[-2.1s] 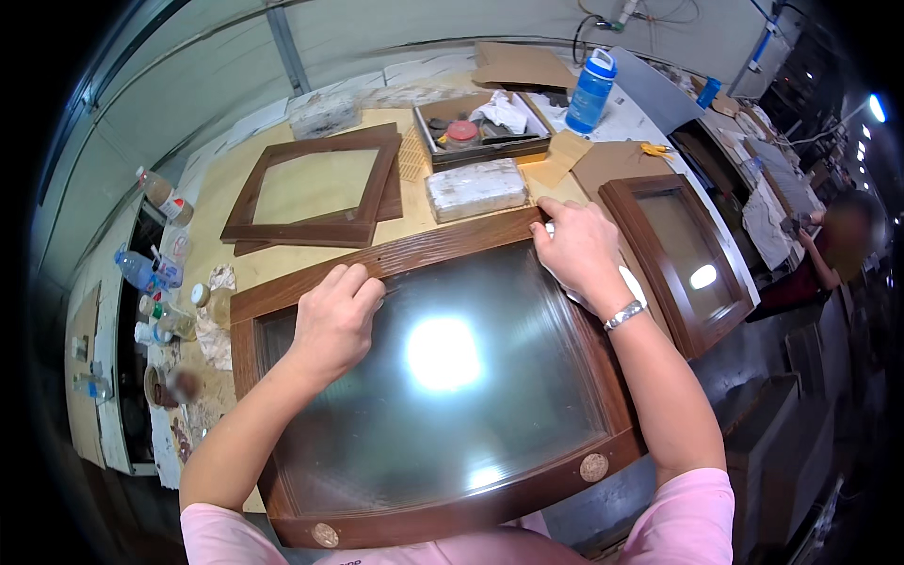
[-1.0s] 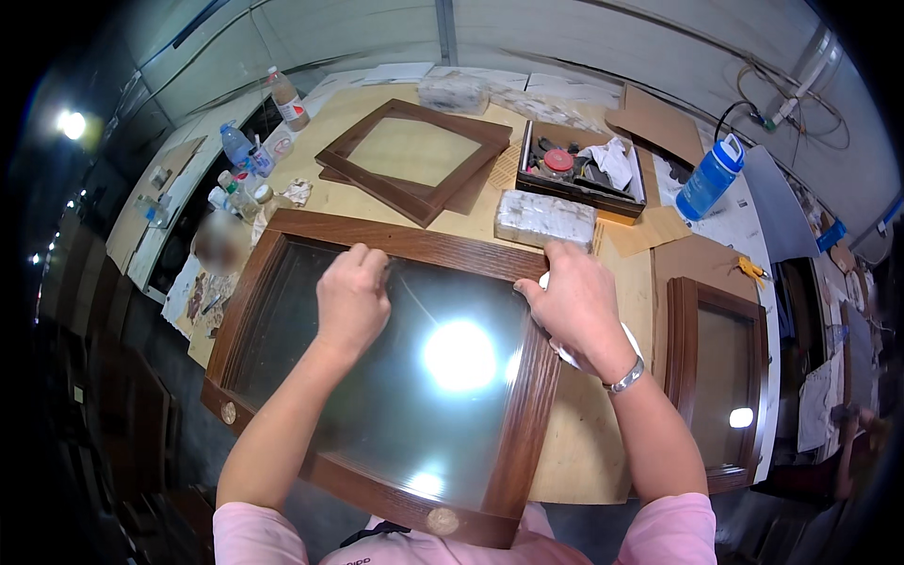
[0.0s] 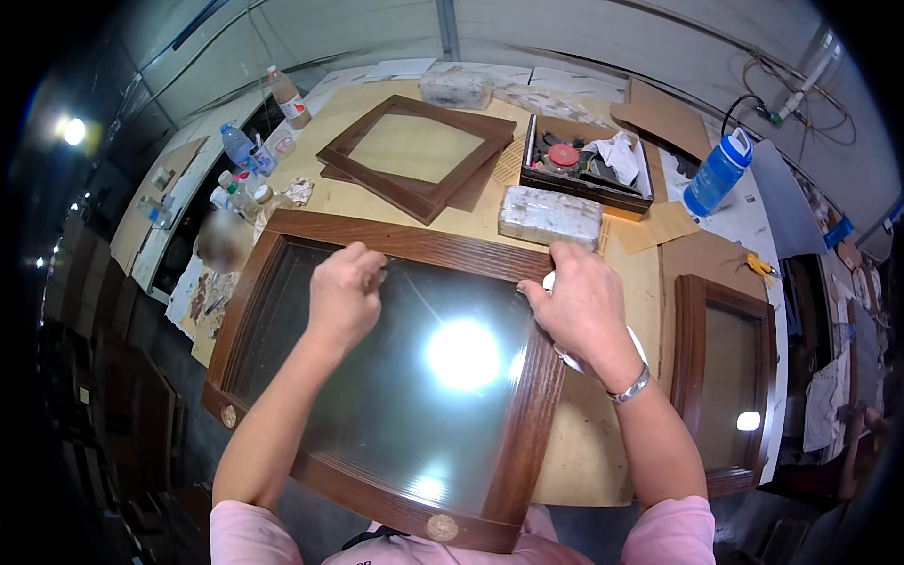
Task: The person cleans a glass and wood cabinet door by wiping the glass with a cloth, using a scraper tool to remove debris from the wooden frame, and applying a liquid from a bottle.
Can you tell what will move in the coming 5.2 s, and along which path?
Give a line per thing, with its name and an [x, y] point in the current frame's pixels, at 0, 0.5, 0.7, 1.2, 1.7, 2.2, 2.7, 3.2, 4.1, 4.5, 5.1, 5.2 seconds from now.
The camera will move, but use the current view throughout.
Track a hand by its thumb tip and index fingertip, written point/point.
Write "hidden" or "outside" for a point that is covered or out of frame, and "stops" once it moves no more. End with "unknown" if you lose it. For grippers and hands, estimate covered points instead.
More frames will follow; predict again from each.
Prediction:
large wood-framed glass cabinet door: [393, 367] [393, 366] [392, 366] [393, 365] [391, 364] [392, 362] [391, 361] [366, 363] [346, 350] [346, 350] [427, 365] [411, 356]
stained white cloth: [588, 345] [588, 344] [587, 345] [588, 345] [589, 344] [581, 336] [581, 333] [565, 326] [407, 263] [505, 231] [352, 213] [401, 199]
left hand: [374, 275]/[380, 268] [380, 273]/[383, 264] [373, 274]/[376, 265] [367, 276]/[377, 268] [360, 271]/[371, 262] [362, 266]/[371, 260] [365, 266]/[365, 266] [230, 298]/[232, 297] [218, 301]/[222, 292] [267, 344]/[274, 332] [333, 197]/[354, 145] [400, 231]/[412, 167]
right hand: [528, 285]/[557, 265] [531, 285]/[560, 265] [530, 287]/[559, 267] [530, 287]/[558, 268] [533, 286]/[562, 270] [533, 287]/[561, 269] [534, 288]/[562, 270] [529, 286]/[557, 270] [391, 212]/[402, 193] [546, 333]/[544, 321] [575, 329]/[611, 320] [558, 310]/[583, 316]

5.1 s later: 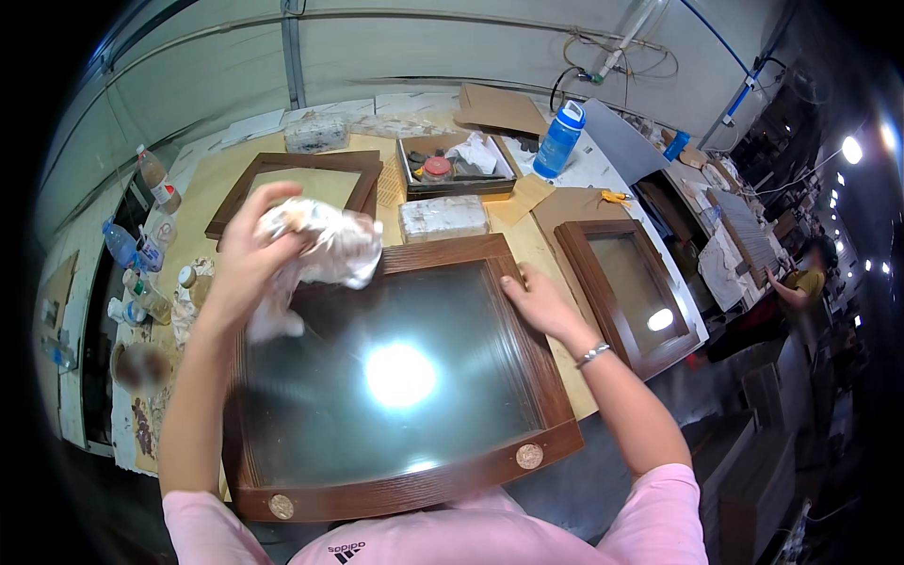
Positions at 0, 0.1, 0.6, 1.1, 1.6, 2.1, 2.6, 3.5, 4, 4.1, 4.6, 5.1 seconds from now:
large wood-framed glass cabinet door: [398, 374] [381, 375] [381, 374] [375, 374] [384, 374] stops
stained white cloth: [318, 251] [340, 233] [390, 257] [226, 318] [362, 285] [394, 254] [381, 282] [322, 388] stops
left hand: [305, 238]/[305, 190] [352, 259]/[342, 203] [435, 302]/[453, 272] [249, 304]/[245, 293] [426, 314]/[442, 276] [451, 283]/[458, 280] [369, 311]/[382, 306] [255, 451]/[261, 434] [280, 451]/[284, 440] stops
right hand: [504, 282]/[522, 268] [485, 275]/[500, 275] [495, 275]/[505, 283] [491, 274]/[501, 283] [493, 275]/[501, 284] [494, 276]/[501, 285] [492, 269]/[504, 262] [489, 251]/[481, 236] stops

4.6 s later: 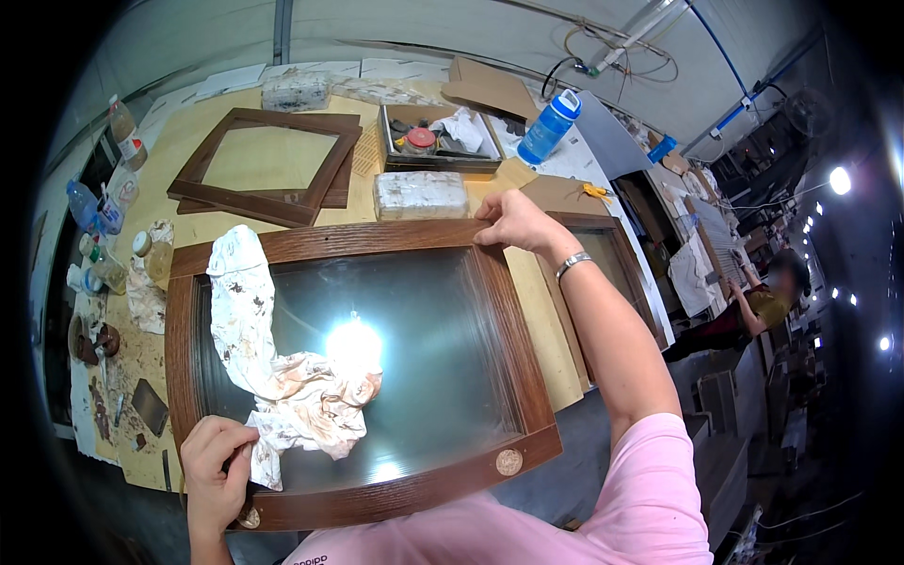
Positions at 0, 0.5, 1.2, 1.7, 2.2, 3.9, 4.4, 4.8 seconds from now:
large wood-framed glass cabinet door: [359, 364] [359, 365] [381, 336] [379, 330] [376, 356] [363, 360] stops
narrow metal scraper blade: [165, 470] [165, 470] [172, 465] [174, 464] [181, 457] [448, 240] [430, 216] [474, 227]
left hand: [246, 449]/[248, 437] [246, 452]/[248, 440] [132, 426]/[132, 414] [172, 473]/[167, 469] [178, 468]/[172, 467] [435, 235]/[450, 228] [412, 215]/[424, 207] [455, 232]/[464, 226]
right hand: [477, 240]/[479, 223] [477, 240]/[480, 225] [513, 229]/[502, 211] [516, 229]/[493, 214] [488, 236]/[482, 220] [465, 280]/[490, 270] stops

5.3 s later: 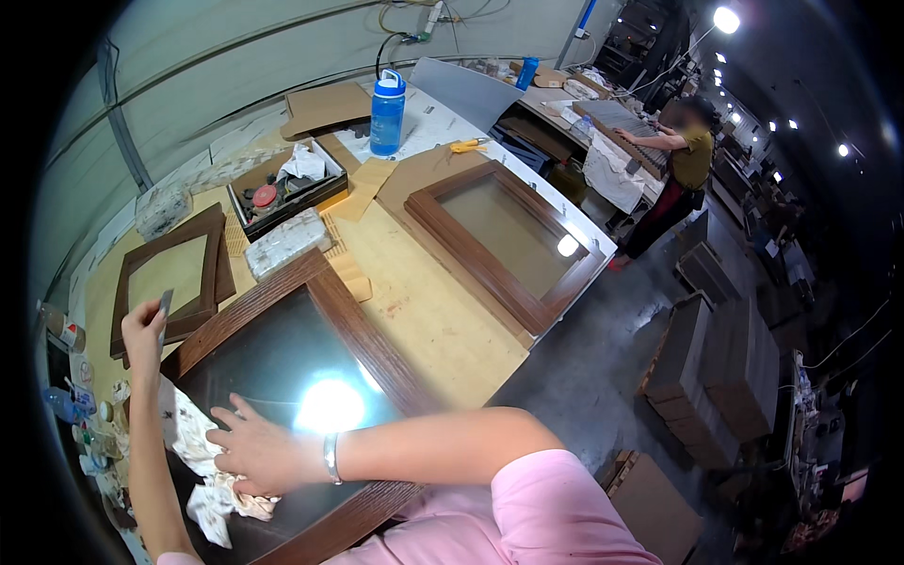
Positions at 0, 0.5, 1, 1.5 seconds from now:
stained white cloth: [212, 466] [277, 277] [366, 236] [409, 267]
narrow metal scraper blade: [165, 305] [152, 332] [160, 322] [153, 321]
left hand: [162, 313]/[164, 303] [151, 337]/[153, 330] [154, 332]/[157, 325] [149, 331]/[152, 323]
right hand: [246, 487]/[227, 463] [293, 277]/[296, 272] [361, 232]/[366, 222] [403, 255]/[408, 257]

